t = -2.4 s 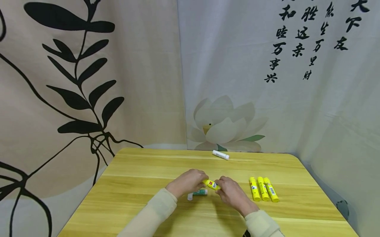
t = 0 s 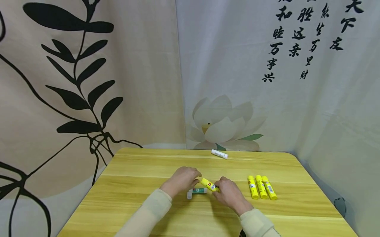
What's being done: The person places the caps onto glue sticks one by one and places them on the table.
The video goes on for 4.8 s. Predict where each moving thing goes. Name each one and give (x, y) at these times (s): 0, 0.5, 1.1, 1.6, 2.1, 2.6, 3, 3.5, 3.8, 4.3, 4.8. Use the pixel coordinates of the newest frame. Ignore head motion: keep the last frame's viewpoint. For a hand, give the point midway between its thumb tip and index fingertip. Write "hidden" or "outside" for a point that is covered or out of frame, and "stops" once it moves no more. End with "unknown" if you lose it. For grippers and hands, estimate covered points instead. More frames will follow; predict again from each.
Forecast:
yellow glue stick: (210, 185) (215, 184) (222, 184) (227, 183) (232, 182) (236, 181) (239, 181) (239, 180) (240, 180) hidden hidden
left hand: (197, 180) (195, 179) (188, 177) (185, 177) (183, 178) (182, 176) (181, 175) stops
right hand: (211, 191) (216, 190) (223, 190) (228, 189) (234, 190) (238, 189) (239, 187) (240, 187) (240, 187) stops

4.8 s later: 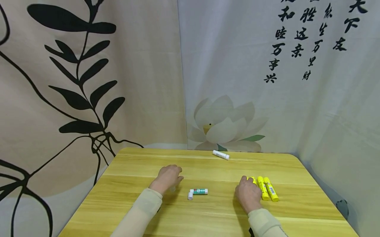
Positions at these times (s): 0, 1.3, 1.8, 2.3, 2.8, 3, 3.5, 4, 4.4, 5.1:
left hand: (179, 177) (179, 177) (179, 180) (178, 183) (178, 186) (178, 187) stops
right hand: (240, 185) (229, 182) (219, 181) (207, 185) (200, 189) (198, 191) (197, 192) (198, 193) (198, 192) (201, 190)

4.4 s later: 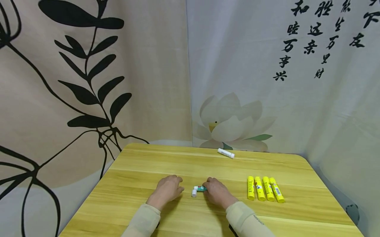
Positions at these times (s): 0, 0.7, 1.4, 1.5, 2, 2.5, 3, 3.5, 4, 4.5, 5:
green and white glue stick: (202, 189) (204, 187) (207, 186) (207, 186) (209, 186) (210, 186) (211, 186) (212, 186) stops
left hand: (180, 185) (180, 186) (181, 186) (182, 186) (185, 188) (190, 193) (194, 194) (195, 195) (195, 193) (193, 193) (191, 192)
right hand: (202, 190) (205, 188) (208, 188) (209, 188) (210, 189) (211, 188) (212, 189) (213, 189) stops

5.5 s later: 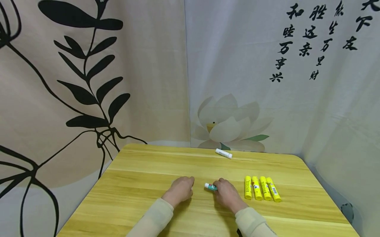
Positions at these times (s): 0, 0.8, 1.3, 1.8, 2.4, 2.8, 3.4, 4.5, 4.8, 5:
small white glue stick cap: hidden (195, 184) (197, 183) (199, 183) (200, 184) (199, 182) (201, 179) (197, 178) stops
left hand: (189, 189) (193, 184) (196, 183) (198, 184) (199, 185) (199, 181) (201, 177) (198, 178) stops

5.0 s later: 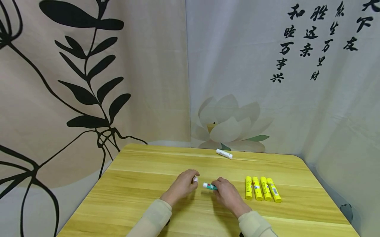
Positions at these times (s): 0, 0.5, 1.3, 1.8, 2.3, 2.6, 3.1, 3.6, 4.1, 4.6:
small white glue stick cap: (195, 179) (199, 179) (201, 180) (202, 181) (202, 182) (202, 183) (202, 184) (202, 185) (204, 185) (208, 183)

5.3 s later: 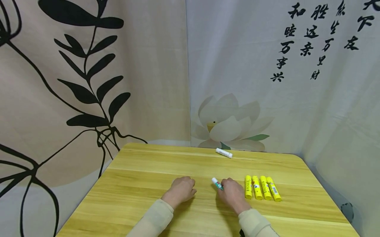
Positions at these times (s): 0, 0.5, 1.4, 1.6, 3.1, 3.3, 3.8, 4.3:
green and white glue stick: (218, 185) (229, 182) hidden hidden hidden (244, 190) stops
small white glue stick cap: (214, 180) (227, 177) hidden hidden hidden hidden hidden hidden
left hand: (191, 191) (190, 191) (190, 191) (190, 191) (190, 199) (189, 199) (187, 197) (185, 195)
right hand: (218, 189) (229, 188) (236, 186) (237, 186) (236, 177) (237, 175) (237, 169) (232, 163)

